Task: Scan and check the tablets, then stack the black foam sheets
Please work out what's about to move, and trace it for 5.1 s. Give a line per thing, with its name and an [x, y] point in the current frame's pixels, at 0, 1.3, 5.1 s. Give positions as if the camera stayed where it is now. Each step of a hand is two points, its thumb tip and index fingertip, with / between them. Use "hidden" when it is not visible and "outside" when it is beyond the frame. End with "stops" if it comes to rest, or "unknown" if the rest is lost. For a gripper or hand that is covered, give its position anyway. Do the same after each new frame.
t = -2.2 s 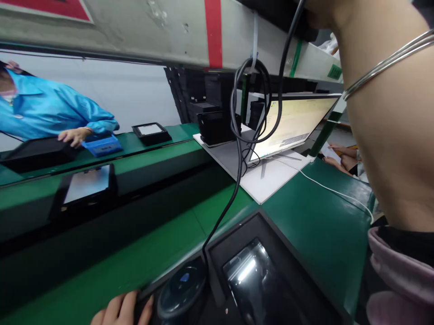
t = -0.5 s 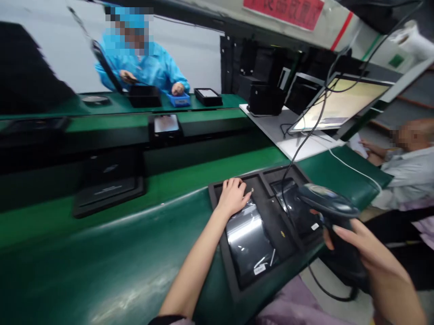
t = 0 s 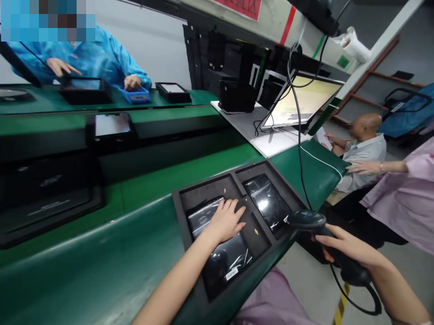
handheld barcode scanner: [325, 237] [288, 278] hidden
black foam tray with two tablets: [241, 226] [244, 219] [300, 175]
left hand: [245, 223]/[247, 208] [197, 290]/[203, 244] unknown
right hand: [315, 236]/[314, 239] [272, 281]/[269, 275] [306, 220]/[301, 219]

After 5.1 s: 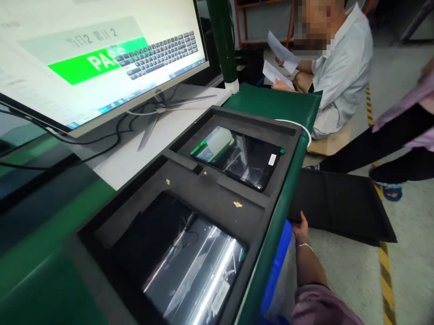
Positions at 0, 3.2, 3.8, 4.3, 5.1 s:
black two-slot foam tray: [336, 203] hidden [179, 280] hidden outside

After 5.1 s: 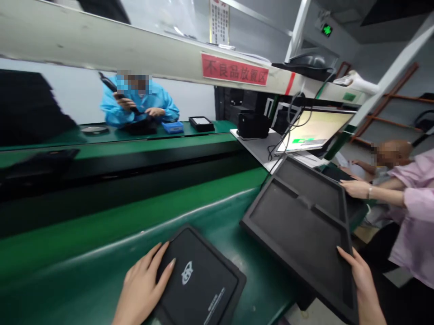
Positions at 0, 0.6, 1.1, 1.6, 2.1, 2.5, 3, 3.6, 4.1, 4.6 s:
black two-slot foam tray: [305, 230] [334, 198] [310, 204] [275, 213] stops
black tablet with white logo: [195, 280] [196, 285] [198, 298] [216, 284] [209, 260] [201, 282] [203, 281] [203, 281] [204, 280] [205, 278]
black foam sheet: [203, 285] [203, 296] [205, 310] [216, 296] [214, 296] [208, 286] stops
left hand: [169, 262]/[166, 245] [178, 278]/[176, 248] outside/[173, 272] outside/[177, 294] [201, 298]/[163, 287] [140, 306]/[149, 292] [167, 275]/[172, 266] [172, 274]/[178, 263] [173, 274]/[177, 260] [152, 296]/[161, 293]
right hand: [336, 247]/[338, 241] [359, 223]/[369, 217] unknown

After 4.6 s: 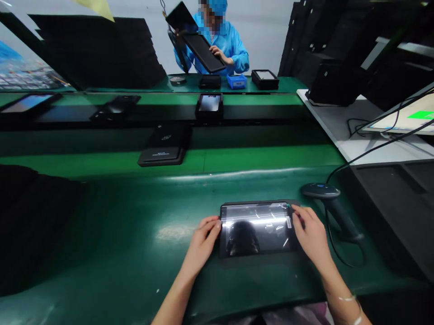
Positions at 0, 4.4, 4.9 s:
black tablet with white logo: [258, 228] [300, 285] [300, 288]
left hand: [219, 222]/[222, 221] [206, 291]/[193, 251] outside/[219, 282]

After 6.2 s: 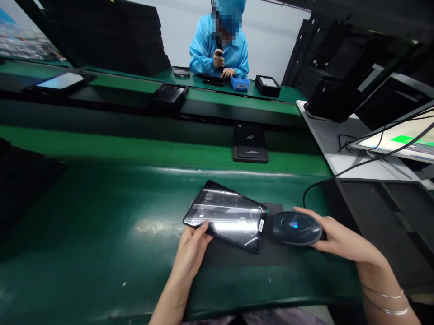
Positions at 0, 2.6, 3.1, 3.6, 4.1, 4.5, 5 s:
handheld barcode scanner: [298, 228] [300, 218] stops
black foam sheet: [251, 246] [56, 221] [44, 220] [56, 212] stops
black tablet with white logo: [250, 141] [278, 142] [277, 147] [259, 184] [238, 230] [240, 232] [235, 231]
black foam sheet: [250, 155] [278, 154] [279, 158] [264, 192] [241, 243] [242, 246] [242, 241]
left hand: [210, 219]/[207, 210] [106, 196]/[79, 188] [113, 188]/[110, 180] [165, 212]/[157, 195] [216, 249]/[193, 230] [218, 247]/[196, 233] [191, 234]/[196, 226]
right hand: [308, 240]/[294, 210] [280, 160]/[287, 149] [276, 151]/[282, 153] unknown

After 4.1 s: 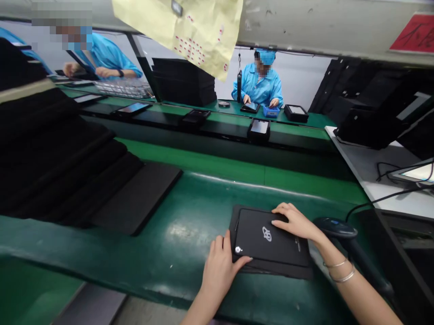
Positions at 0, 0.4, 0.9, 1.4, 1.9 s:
left hand: [245, 254]/[227, 231] [248, 252]/[230, 234] [227, 233]/[231, 227] [243, 219]/[243, 213] [244, 218]/[247, 214]
right hand: [274, 220]/[273, 213] [271, 221]/[273, 213] [270, 255]/[262, 249] [254, 218]/[251, 212] [251, 217]/[250, 212]

